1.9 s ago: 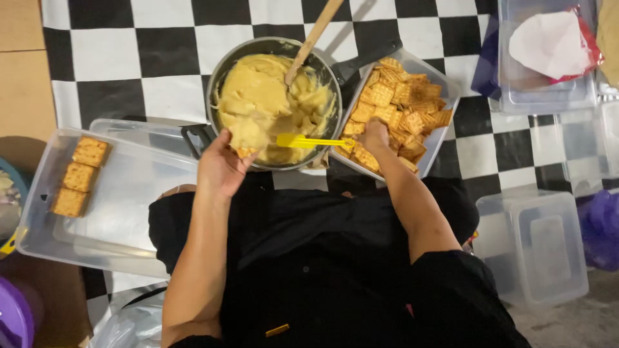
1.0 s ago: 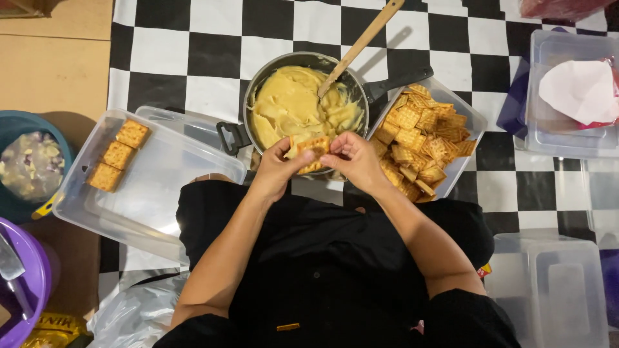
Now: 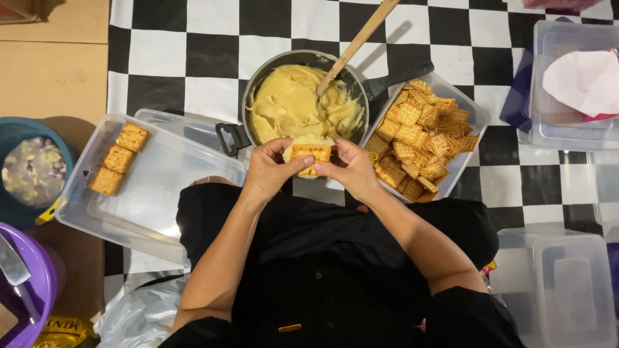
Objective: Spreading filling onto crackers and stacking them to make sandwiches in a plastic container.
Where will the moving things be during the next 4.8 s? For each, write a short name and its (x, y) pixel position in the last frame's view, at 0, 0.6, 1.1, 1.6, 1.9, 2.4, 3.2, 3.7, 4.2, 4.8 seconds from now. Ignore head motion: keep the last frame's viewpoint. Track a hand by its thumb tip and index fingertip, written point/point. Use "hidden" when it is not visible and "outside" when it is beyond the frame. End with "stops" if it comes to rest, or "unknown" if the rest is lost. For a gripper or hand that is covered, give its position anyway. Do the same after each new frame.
yellow plastic spatula: hidden hidden (326, 151) (341, 127) (320, 142) (325, 139) (333, 135) (322, 138) (328, 140) (351, 138)
square cracker with filling: (310, 159) (309, 159) (296, 151) (289, 142) (288, 146) (291, 146) (294, 141) (288, 144) (291, 145) (279, 143)
square golden cracker: (310, 154) (309, 155) (297, 149) (292, 144) (290, 149) (293, 149) (297, 145) (289, 147) (293, 148) (277, 142)
left hand: (313, 161)/(302, 146) (316, 163)/(305, 146) (307, 153)/(293, 147) (303, 149)/(288, 133) (297, 153)/(288, 136) (298, 155)/(292, 137) (301, 148)/(291, 135) (299, 149)/(284, 139) (298, 150)/(290, 138) (295, 142)/(276, 137)
right hand: (310, 170)/(318, 148) (310, 170)/(317, 150) (344, 152)/(338, 140) (345, 141)/(344, 142) (323, 150)/(336, 151) (328, 145)/(340, 151) (333, 139)/(344, 148) (324, 143)/(336, 151) (330, 147)/(341, 151) (353, 141)/(361, 148)

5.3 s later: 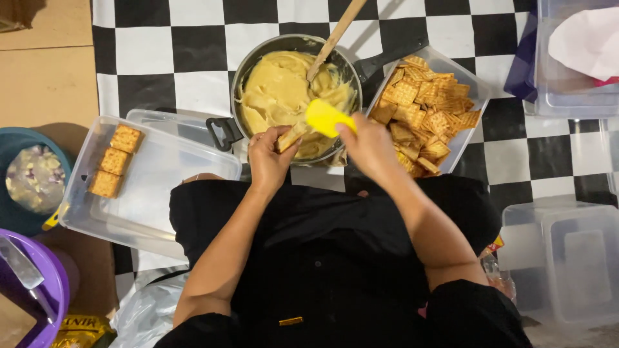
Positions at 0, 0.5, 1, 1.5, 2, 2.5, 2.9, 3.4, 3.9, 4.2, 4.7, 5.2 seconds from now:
yellow plastic spatula: (337, 123) (323, 133) (354, 119) (357, 113) (317, 132) (353, 119) (370, 116) (314, 135) (364, 120) (368, 115) (313, 135) (316, 133)
square cracker with filling: (291, 135) (288, 143) (280, 134) (287, 134) (286, 139) (283, 137) (286, 136) (283, 143) (276, 134) (279, 140) stops
square golden cracker: (293, 139) (290, 146) (279, 137) (289, 138) (288, 142) (281, 138) (288, 140) (285, 146) (274, 135) (279, 140) (285, 144) (286, 143)
left hand: (300, 144)/(290, 133) (300, 144)/(290, 134) (292, 140)/(277, 129) (297, 147)/(285, 133) (299, 144)/(290, 132) (294, 135)/(281, 128) (300, 142)/(288, 133) (299, 143)/(289, 132) (289, 134)/(271, 131) (299, 146)/(281, 137) (301, 144)/(289, 130) (300, 143)/(289, 130)
right hand: (336, 130)/(349, 130) (325, 138)/(339, 142) (355, 123)/(365, 129) (352, 120)/(368, 126) (319, 136)/(333, 141) (354, 123)/(365, 128) (371, 117)/(385, 120) (316, 140)/(333, 144) (362, 125)/(374, 130) (369, 117)/(383, 119) (313, 141)/(329, 144) (318, 139)/(335, 144)

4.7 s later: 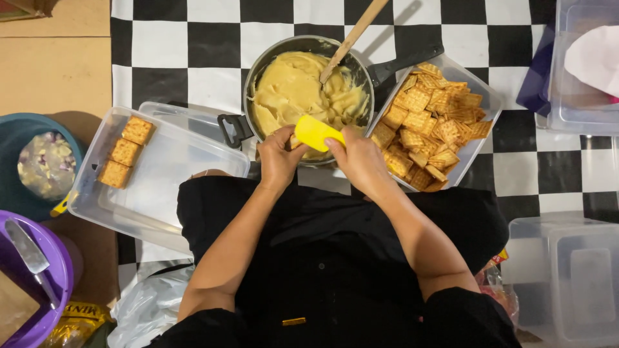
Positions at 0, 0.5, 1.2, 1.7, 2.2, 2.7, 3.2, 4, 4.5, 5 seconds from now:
yellow plastic spatula: (326, 136) (329, 134) (368, 117) (334, 131) (374, 126) (334, 131) (343, 128) (352, 126) (330, 136) (375, 123)
square golden cracker: (297, 143) (298, 143) (301, 138) (300, 139) (293, 142) (300, 140) (307, 139) (300, 137) (298, 143) (285, 135)
left hand: (313, 145)/(302, 130) (312, 144)/(302, 130) (305, 147)/(299, 128) (308, 142)/(301, 127) (305, 140)/(286, 134) (310, 142)/(299, 129) (313, 142)/(305, 130) (305, 140)/(296, 129) (310, 141)/(303, 130) (298, 138)/(280, 132)
right hand: (326, 142)/(341, 146) (331, 140)/(347, 146) (363, 121)/(379, 127) (333, 136)/(349, 141) (377, 128)/(388, 134) (333, 137)/(348, 142) (342, 135)/(355, 137) (352, 132)/(369, 135) (330, 141)/(346, 144) (378, 126)/(389, 130)

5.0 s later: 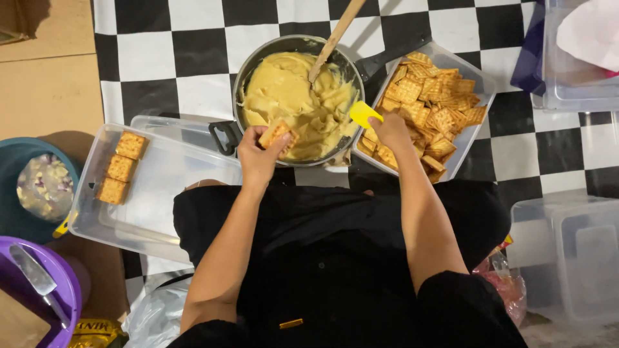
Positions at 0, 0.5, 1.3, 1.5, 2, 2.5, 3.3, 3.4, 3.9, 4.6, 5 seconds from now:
yellow plastic spatula: (368, 117) (339, 121) (351, 121) (368, 113) (371, 114) (323, 134) (358, 111) (360, 109) (340, 95) (343, 117) (339, 121)
square cracker with filling: (279, 135) (293, 134) (295, 136) (289, 130) (288, 136) (287, 141) (238, 135) (224, 133) (216, 147) (128, 210) (140, 211)
square golden cracker: (277, 135) (295, 138) (297, 140) (288, 136) (290, 139) (289, 144) (230, 138) (216, 136) (213, 146) (127, 209) (140, 211)
left hand: (289, 137)/(271, 132) (300, 144)/(290, 131) (303, 141)/(295, 129) (298, 140)/(283, 128) (301, 145)/(292, 129) (300, 145)/(291, 130) (216, 133)/(237, 132) (204, 132)/(226, 131) (214, 138)/(216, 134) (134, 210)/(127, 216) (152, 211)/(144, 220)
right hand: (371, 119)/(384, 123) (339, 130)/(349, 135) (350, 125)/(364, 128) (368, 117)/(377, 124) (373, 116)/(385, 123) (324, 137)/(339, 142) (359, 114)/(373, 119) (362, 112)/(377, 116) (345, 96)/(346, 110) (349, 122)/(360, 133) (345, 126)/(356, 141)

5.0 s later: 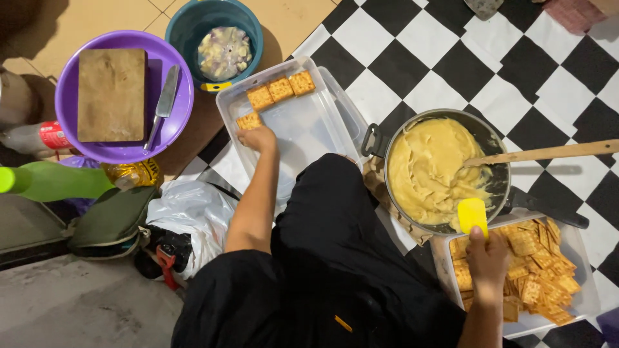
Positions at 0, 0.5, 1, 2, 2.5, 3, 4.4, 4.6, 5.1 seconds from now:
yellow plastic spatula: (474, 222) (473, 222) (469, 223) (469, 228) (467, 233) (589, 282) (456, 240) (448, 233) (432, 211)
square cracker with filling: (250, 123) (254, 125) (253, 123) (251, 110) (250, 102) (253, 119) stops
square golden cracker: (250, 122) (254, 124) (253, 121) (251, 108) (251, 100) (253, 118) stops
square golden cracker: hidden hidden hidden hidden hidden hidden (427, 210) (400, 183) (393, 175)
left hand: (252, 128)/(240, 129) (264, 132)/(267, 126) (278, 135)/(281, 139) (238, 99)/(234, 96) (231, 89)/(234, 82) (432, 182)/(428, 176) (421, 208)/(421, 200) (396, 187)/(393, 172) (391, 174)/(389, 167)
right hand: (477, 231)/(472, 249) (476, 231)/(472, 247) (472, 232)/(470, 249) (471, 236)/(472, 252) (471, 243)/(478, 248) (606, 294)/(585, 296) (469, 238)/(465, 243) (455, 231)/(452, 242) (427, 212)/(432, 220)

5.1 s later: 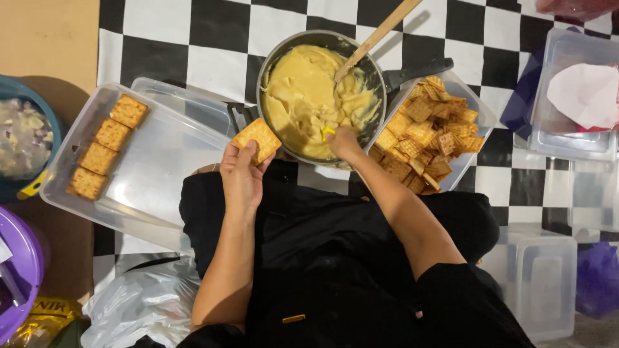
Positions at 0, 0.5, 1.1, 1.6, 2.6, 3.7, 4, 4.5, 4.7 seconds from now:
yellow plastic spatula: (330, 133) (317, 130) (348, 128) (370, 151) (354, 150) (366, 161) stops
square golden cracker: (256, 140) (261, 144) (324, 131) (318, 143) (317, 142) (299, 137) (302, 136) (319, 141) (316, 144)
square golden cracker: hidden hidden hidden hidden hidden hidden hidden (371, 129) (348, 139)
left hand: (252, 141)/(248, 136) (254, 144)/(251, 135) (302, 125)/(314, 120) (301, 132)/(312, 130) (305, 137)/(316, 132) (279, 131)/(286, 126) (282, 134)/(287, 132) (298, 133)/(303, 133) (293, 127)/(306, 131)
right hand: (324, 139)/(334, 141) (313, 118)/(312, 125) (358, 142)/(354, 129) (382, 164)/(380, 151) (367, 161)/(363, 151) (374, 143)/(385, 137) (390, 143)/(395, 134) (387, 132)/(393, 126) (360, 144)/(365, 125)

